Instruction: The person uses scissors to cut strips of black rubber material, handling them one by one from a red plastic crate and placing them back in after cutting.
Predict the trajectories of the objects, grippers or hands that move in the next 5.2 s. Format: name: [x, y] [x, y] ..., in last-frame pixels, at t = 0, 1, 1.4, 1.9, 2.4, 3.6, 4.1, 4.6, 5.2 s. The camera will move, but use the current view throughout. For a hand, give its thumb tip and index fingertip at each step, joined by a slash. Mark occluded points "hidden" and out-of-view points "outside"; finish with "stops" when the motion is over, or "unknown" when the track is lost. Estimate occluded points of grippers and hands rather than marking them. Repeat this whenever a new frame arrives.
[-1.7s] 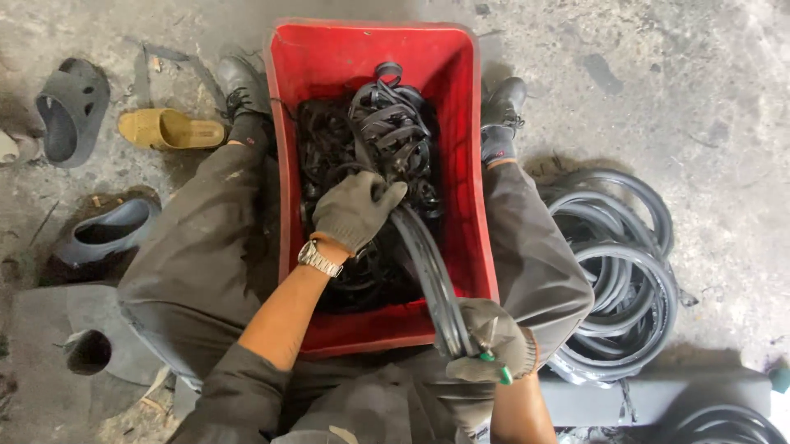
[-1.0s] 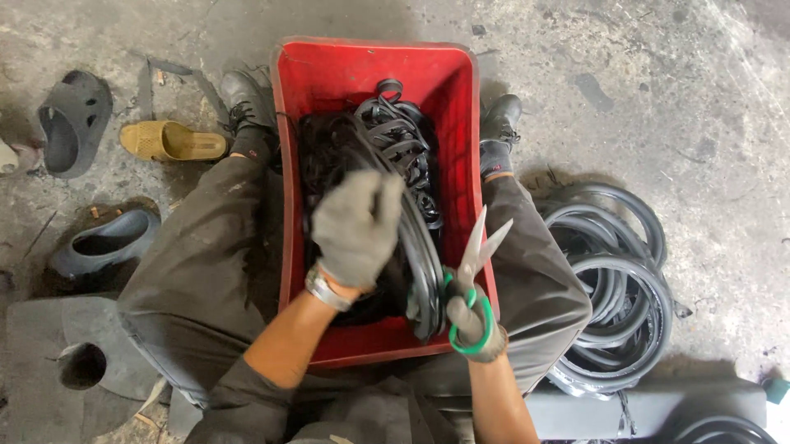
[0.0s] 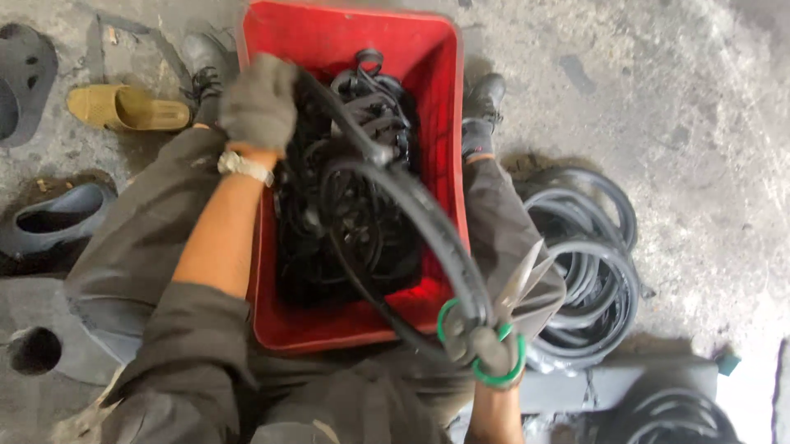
green-handled scissors: [500, 314] [499, 299] [484, 259] [487, 285] [534, 341] [499, 315] [517, 343] [537, 348] [628, 363]
black rubber ring: [410, 257] [430, 225] [421, 213] [414, 240] [446, 268] [449, 254] [430, 262] [444, 263] [515, 256]
thin black rubber strip: [336, 109] [382, 108] [376, 167] [353, 118] [373, 147] [365, 188] hidden hidden hidden
left hand: [286, 61]/[275, 71] [399, 104]/[388, 112] [459, 244]/[425, 243] [327, 72]/[313, 82] [340, 101]/[332, 106] [462, 195]/[453, 200] unknown
right hand: [482, 332]/[477, 301] [490, 328]/[460, 297] [467, 262]/[442, 257] [465, 295]/[450, 288] [514, 356]/[512, 334] [463, 316]/[459, 312] [480, 346]/[478, 334] [502, 343]/[497, 326] [554, 316]/[547, 292]

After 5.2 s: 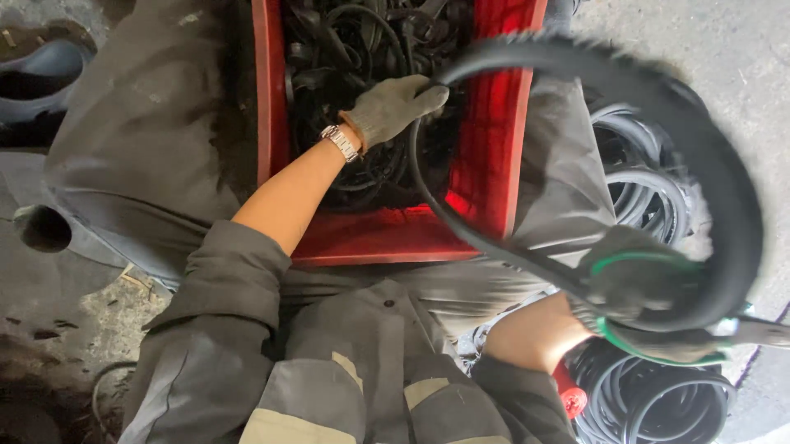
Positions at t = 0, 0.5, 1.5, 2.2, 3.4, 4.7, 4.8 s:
green-handled scissors: [704, 323] [684, 218] [494, 161] [523, 85] [525, 70] [493, 155] [498, 155]
black rubber ring: [586, 179] [582, 108] [456, 90] [464, 53] [464, 33] [440, 19] [442, 13]
left hand: [445, 97]/[436, 93] [435, 98]/[423, 103] outside outside outside outside outside
right hand: [622, 258]/[616, 226] [606, 211]/[606, 175] [447, 183]/[439, 163] [483, 78]/[480, 76] [476, 74]/[480, 77] [453, 168]/[458, 148] [455, 168]/[461, 143]

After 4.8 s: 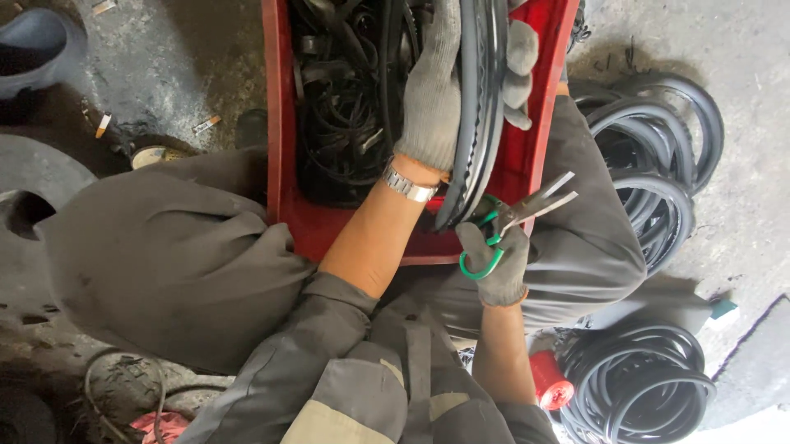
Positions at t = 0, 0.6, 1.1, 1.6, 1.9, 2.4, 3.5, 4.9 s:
green-handled scissors: [507, 220] [484, 225] [507, 225] [509, 207] [487, 206] [485, 200] [477, 187] [484, 167]
black rubber ring: [473, 105] [451, 109] [474, 110] [464, 92] [469, 98] [470, 105] stops
left hand: [444, 8]/[501, 10] outside/[477, 18] [415, 14]/[513, 93] [441, 10]/[502, 53] [447, 27]/[498, 82] [447, 46]/[495, 80] [442, 61]/[481, 80] [449, 60]/[493, 80]
right hand: [463, 227]/[470, 203] [448, 237]/[451, 226] [471, 232]/[473, 225] [492, 227]/[510, 212] [474, 231]/[491, 212] [470, 226]/[490, 211] [460, 212]/[486, 191] [466, 196]/[496, 193]

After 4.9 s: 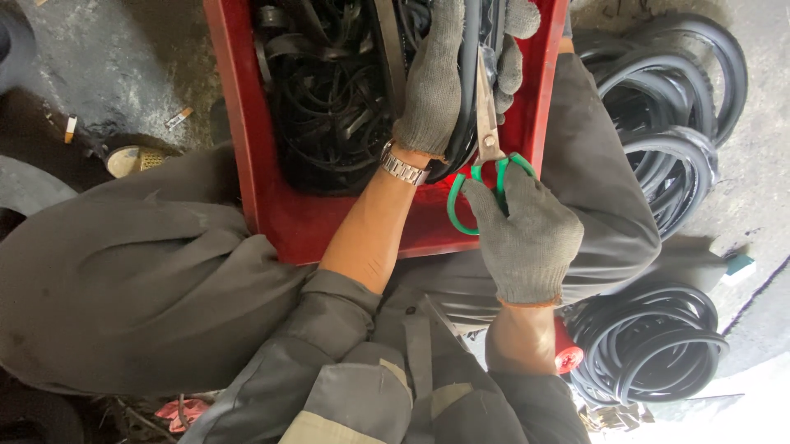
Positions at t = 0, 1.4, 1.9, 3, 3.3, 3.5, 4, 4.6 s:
green-handled scissors: [489, 148] [486, 166] [474, 198] [480, 211] [477, 196] [477, 191] [477, 194] [478, 186]
left hand: [447, 16]/[501, 38] outside/[503, 11] outside/[482, 13] [443, 3]/[488, 23] outside/[498, 26] [448, 5]/[492, 28] [447, 8]/[494, 30] [447, 10]/[486, 26]
right hand: [467, 182]/[502, 178] [479, 199]/[495, 191] [457, 220]/[479, 206] [473, 238]/[490, 217] [464, 223]/[481, 203] [463, 215]/[482, 204] [468, 222]/[490, 203] [461, 210]/[485, 209]

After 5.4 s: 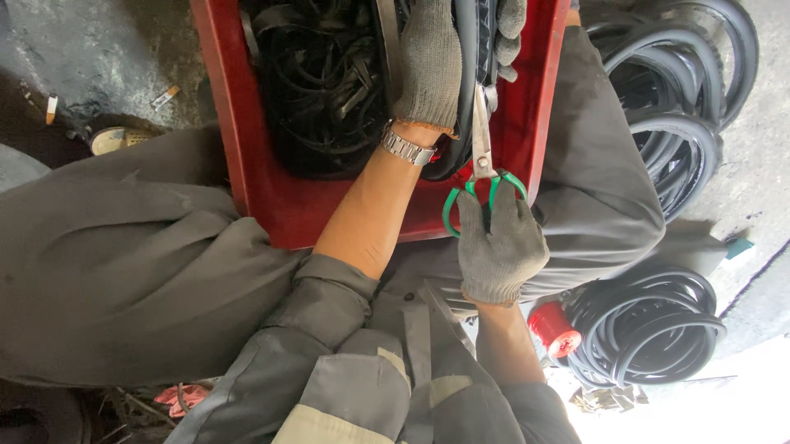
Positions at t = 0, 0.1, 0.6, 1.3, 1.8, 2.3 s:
green-handled scissors: [483, 166] [482, 165] [491, 152] [497, 128] [504, 103] [523, 72]
left hand: outside/[476, 9] outside/[481, 6] outside/[500, 10] [440, 2]/[484, 19] [450, 19]/[476, 31] [471, 23]/outside
right hand: [462, 191]/[493, 186] [462, 191]/[495, 182] [470, 182]/[505, 169] [475, 165]/[515, 145] [490, 147]/[525, 126] [509, 109]/[546, 106]

